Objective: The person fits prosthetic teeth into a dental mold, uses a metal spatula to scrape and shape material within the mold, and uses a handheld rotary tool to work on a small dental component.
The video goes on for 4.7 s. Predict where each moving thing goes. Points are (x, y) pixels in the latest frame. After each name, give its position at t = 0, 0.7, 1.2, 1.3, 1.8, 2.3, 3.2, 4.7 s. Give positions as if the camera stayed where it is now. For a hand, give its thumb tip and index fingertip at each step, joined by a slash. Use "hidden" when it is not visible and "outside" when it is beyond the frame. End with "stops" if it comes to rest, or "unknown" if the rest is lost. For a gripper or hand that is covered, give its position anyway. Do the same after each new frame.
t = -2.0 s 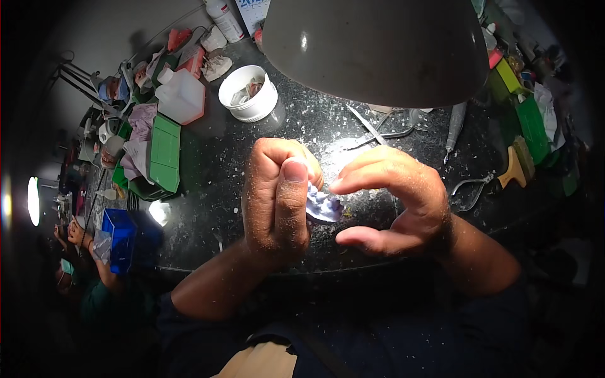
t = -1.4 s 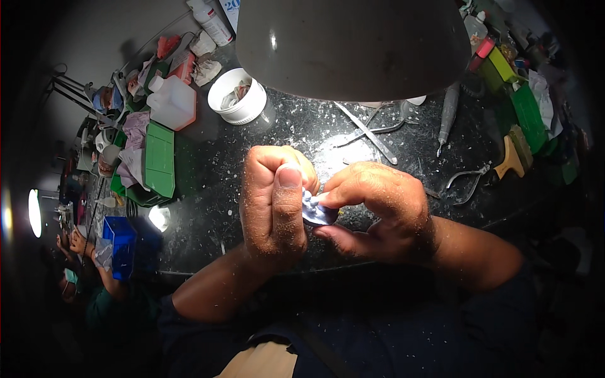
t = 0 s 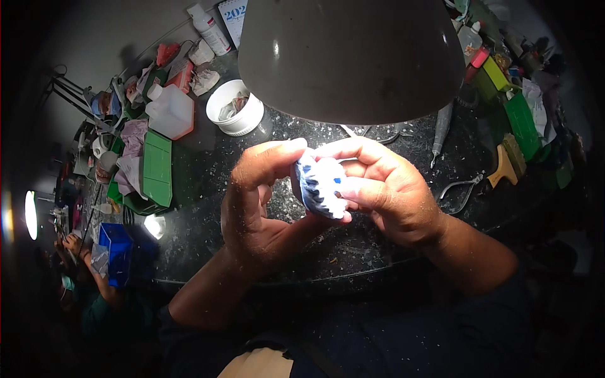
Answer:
pale blue dental cast: (320, 187) (314, 183) (308, 169) (309, 169) (317, 180) (310, 182) (259, 131) (300, 187)
flat metal spatula: (349, 131) (349, 131) (349, 131) (349, 131) (349, 131) (349, 131) (354, 128) (391, 196)
left hand: (333, 219)/(288, 143) (341, 225)/(279, 145) (314, 191)/(288, 148) (326, 194)/(289, 137) (330, 205)/(321, 166) (325, 203)/(313, 168) (272, 147)/(256, 120) (312, 209)/(303, 178)
right hand: (346, 185)/(321, 157) (346, 182)/(319, 165) (347, 168)/(328, 161) (350, 166)/(331, 161) (352, 167)/(336, 168) (343, 166)/(329, 169) (367, 160)/(374, 143) (365, 200)/(352, 192)

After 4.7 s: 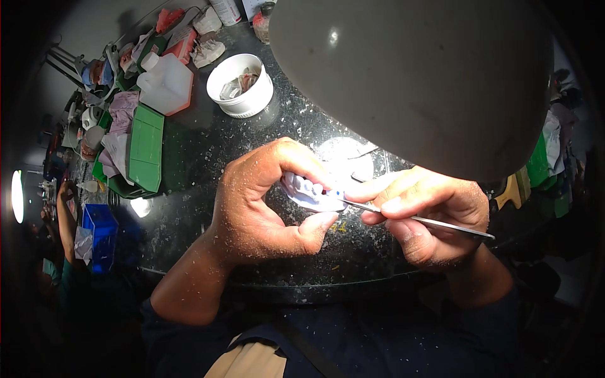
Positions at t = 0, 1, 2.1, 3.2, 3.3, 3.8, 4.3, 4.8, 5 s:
flat metal spatula: (416, 218) (417, 222) (415, 227) (414, 232) (413, 229) (408, 232) (411, 229) stops
left hand: (324, 218)/(321, 183) (323, 229)/(326, 190) (325, 220)/(324, 183) (329, 201)/(330, 177) stops

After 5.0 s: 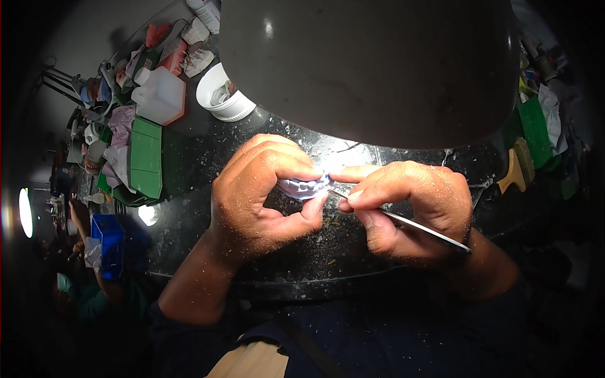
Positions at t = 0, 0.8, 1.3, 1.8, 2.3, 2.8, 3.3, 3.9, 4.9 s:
pale blue dental cast: (307, 186) (321, 183) (326, 171) (322, 170) (318, 158) (281, 117) (289, 123) (307, 144) (335, 153)
flat metal spatula: (399, 218) (402, 195) (392, 200) (397, 200) (399, 192) (400, 183) (396, 170) (396, 170) hidden
small white glue bottle: hidden hidden hidden hidden hidden (425, 102) (425, 98) (407, 132) (373, 174)
right hand: (367, 207)/(356, 203) (345, 215)/(344, 171) (349, 215)/(358, 184) (347, 206)/(357, 168) (348, 190)/(361, 150) (399, 168)/(391, 155) (440, 105)/(449, 83) (407, 143)/(408, 125) (372, 190)/(372, 167)

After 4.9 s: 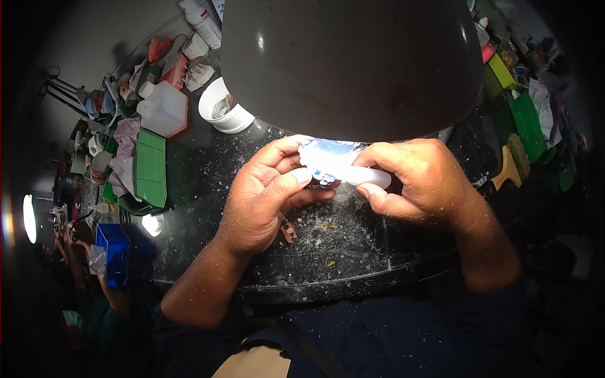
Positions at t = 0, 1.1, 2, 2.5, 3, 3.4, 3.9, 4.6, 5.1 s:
left hand: (300, 164)/(313, 139) (299, 180)/(304, 149) (304, 182)/(304, 147) (305, 183)/(304, 148) (305, 185)/(306, 148) (306, 184)/(306, 151) (302, 182)/(307, 150) (302, 183)/(310, 152) (300, 182)/(307, 148)

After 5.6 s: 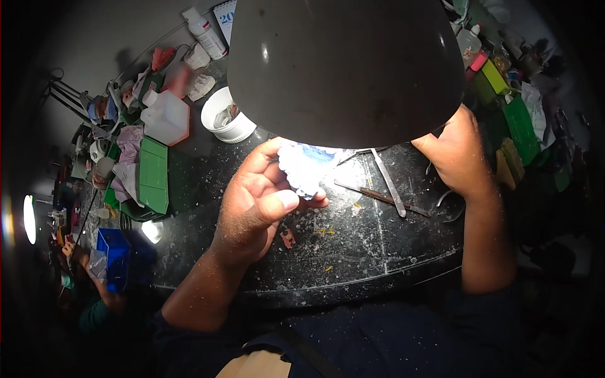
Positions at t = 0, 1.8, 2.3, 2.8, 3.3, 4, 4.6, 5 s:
pale blue dental cast: (308, 167) (367, 157) (366, 140) (362, 155) (339, 196) (335, 209) (331, 223) (331, 223)
pinkish beige dental cast: hidden (122, 291) (122, 291) (122, 291) (122, 291) (162, 311) (251, 194) (324, 161)
left hand: (288, 196)/(299, 142) (343, 199)/(349, 145) (342, 166)/(339, 142) (329, 168)/(322, 151) (257, 254)/(266, 245) (267, 260)/(259, 235) (212, 224)/(208, 191) (320, 188)/(312, 149)
right hand: (410, 127)/(414, 112) (382, 158)/(377, 151) (381, 139)/(382, 137) (364, 161)/(367, 166) (341, 193)/(360, 182) (167, 329)/(139, 320) (267, 227)/(257, 192) (339, 183)/(338, 161)

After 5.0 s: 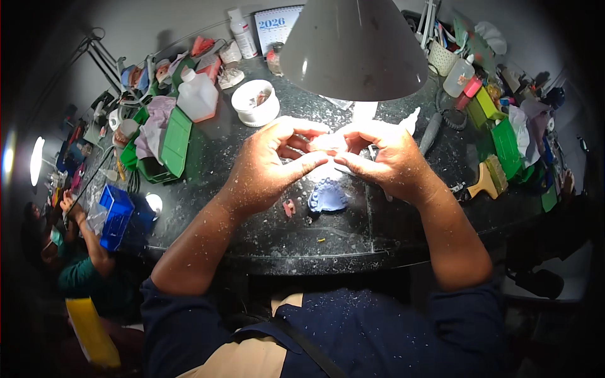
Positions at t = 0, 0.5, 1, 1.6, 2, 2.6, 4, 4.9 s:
pinkish beige dental cast: (328, 145) (323, 163) (323, 161) (317, 151) (322, 159) (321, 167) (322, 170) (316, 149)
left hand: (323, 162)/(320, 132) (314, 179)/(317, 161) (318, 178)/(321, 152) (306, 153)/(314, 128) (308, 159)/(323, 139) (309, 162)/(323, 143) (311, 183)/(314, 153) (309, 157)/(311, 135)
right hand: (338, 160)/(339, 145) (333, 176)/(329, 154) (334, 177)/(332, 154) (336, 167)/(336, 151) (342, 155)/(338, 139) (336, 169)/(324, 140) (333, 180)/(330, 154) (327, 158)/(327, 140)

